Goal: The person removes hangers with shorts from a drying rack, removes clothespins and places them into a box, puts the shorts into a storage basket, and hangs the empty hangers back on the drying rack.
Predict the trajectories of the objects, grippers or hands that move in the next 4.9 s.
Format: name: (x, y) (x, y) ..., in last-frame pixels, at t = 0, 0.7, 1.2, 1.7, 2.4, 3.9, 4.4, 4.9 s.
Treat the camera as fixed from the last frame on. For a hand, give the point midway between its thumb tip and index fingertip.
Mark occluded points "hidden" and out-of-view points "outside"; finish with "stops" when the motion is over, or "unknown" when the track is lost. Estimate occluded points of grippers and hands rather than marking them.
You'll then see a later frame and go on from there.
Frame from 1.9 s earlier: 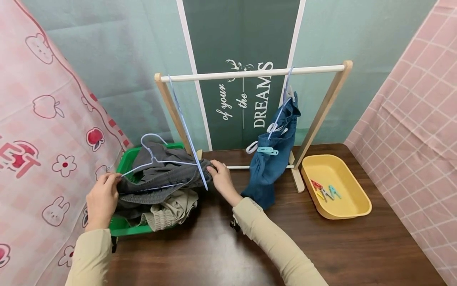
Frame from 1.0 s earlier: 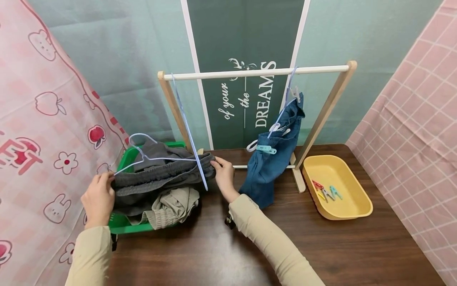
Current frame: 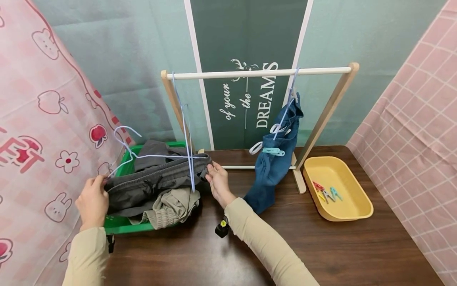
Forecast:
light blue wire hanger: (136, 158) (135, 159) (130, 160) (132, 156) (130, 156) (93, 140) (68, 136) (79, 124)
left hand: (103, 181) (104, 185) (101, 188) (105, 186) (100, 181) (80, 173) (68, 171) (79, 159)
right hand: (212, 164) (210, 170) (205, 165) (202, 173) (193, 183) (198, 179) (212, 154) (232, 126)

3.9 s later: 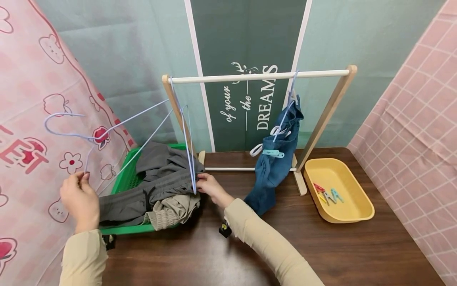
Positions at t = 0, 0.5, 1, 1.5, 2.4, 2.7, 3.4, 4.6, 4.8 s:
dark gray shorts: (154, 184) (165, 172) stops
light blue wire hanger: (96, 141) (72, 137) (83, 125) (123, 118) (184, 122) (192, 119) (216, 109) (220, 111) (222, 111)
left hand: (83, 173) (71, 171) (82, 160) (106, 153) (156, 156) (171, 157) (205, 150) (218, 143) (221, 143)
right hand: (199, 180) (212, 156) (231, 127) (319, 87) (347, 88) (345, 89) (345, 90) (338, 92) (338, 92)

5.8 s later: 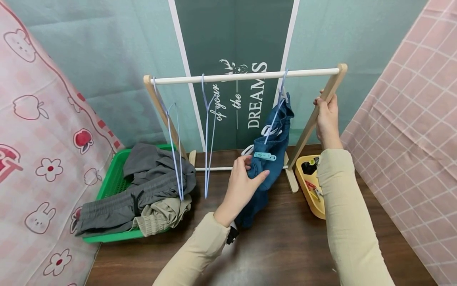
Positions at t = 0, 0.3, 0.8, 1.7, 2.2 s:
white clothespin: (283, 95) (285, 94) (299, 100) (297, 97) (303, 96)
turquoise clothespin: (266, 156) (262, 155) (255, 154) (251, 151) (244, 154)
left hand: (265, 164) (260, 162) (256, 158) (253, 158) (248, 161)

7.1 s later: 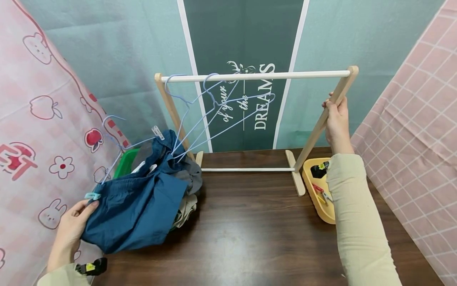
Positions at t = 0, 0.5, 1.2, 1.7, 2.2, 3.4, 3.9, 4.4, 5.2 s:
blue shorts: (137, 202) (140, 204) (141, 205) (141, 206) hidden (134, 183) (123, 185) (118, 195) (116, 197)
light blue wire hanger: (124, 152) (135, 153) (134, 153) (130, 157) hidden (88, 150) (91, 149) (103, 158) (87, 173)
white clothespin: (158, 133) (164, 138) (163, 140) (162, 142) hidden (110, 108) (133, 110) (156, 129) (149, 137)
turquoise clothespin: (92, 196) (105, 193) (106, 193) (110, 192) hidden hidden hidden hidden hidden
left hand: (97, 204) (109, 200) (111, 194) (115, 186) unknown

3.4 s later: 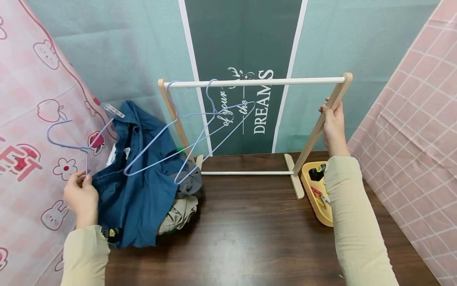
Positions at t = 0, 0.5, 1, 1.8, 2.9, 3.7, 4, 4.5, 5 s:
blue shorts: (136, 184) (126, 187) (120, 196) (119, 198) (125, 201) (129, 200) stops
light blue wire hanger: (92, 152) (95, 151) (107, 160) (91, 174) (130, 171) (137, 171) (138, 168) (136, 172) (138, 171)
white clothespin: (114, 111) (136, 114) (158, 132) (151, 140) (180, 154) (183, 157) (184, 156) (184, 157) (186, 159)
left hand: (84, 174) (81, 171) (87, 177) (76, 187) (107, 182) (114, 181) stops
right hand: (333, 99) (334, 99) (334, 98) (334, 97) (346, 112) (239, 155) (208, 160) (194, 158) (190, 160)

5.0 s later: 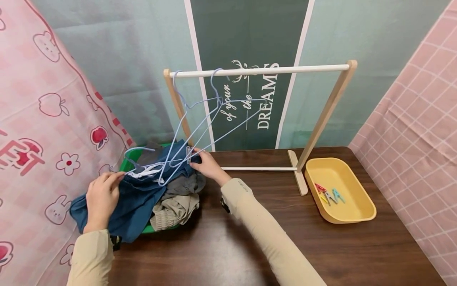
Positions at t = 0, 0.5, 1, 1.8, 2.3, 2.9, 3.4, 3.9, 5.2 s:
light blue wire hanger: (141, 168) (143, 169) (143, 169) (140, 169) (136, 166) (132, 167) (125, 165) (119, 164) (120, 164)
white clothespin: (189, 155) (192, 160) (194, 161) (203, 153) (228, 145) (279, 146) (313, 160) (323, 176) (319, 185)
left hand: (121, 177) (122, 175) (122, 176) (120, 176) (117, 177) (113, 179) (108, 178) (103, 179) (103, 179)
right hand: (193, 156) (195, 154) (198, 156) (213, 149) (240, 141) (292, 142) (329, 161) (336, 176) (336, 186)

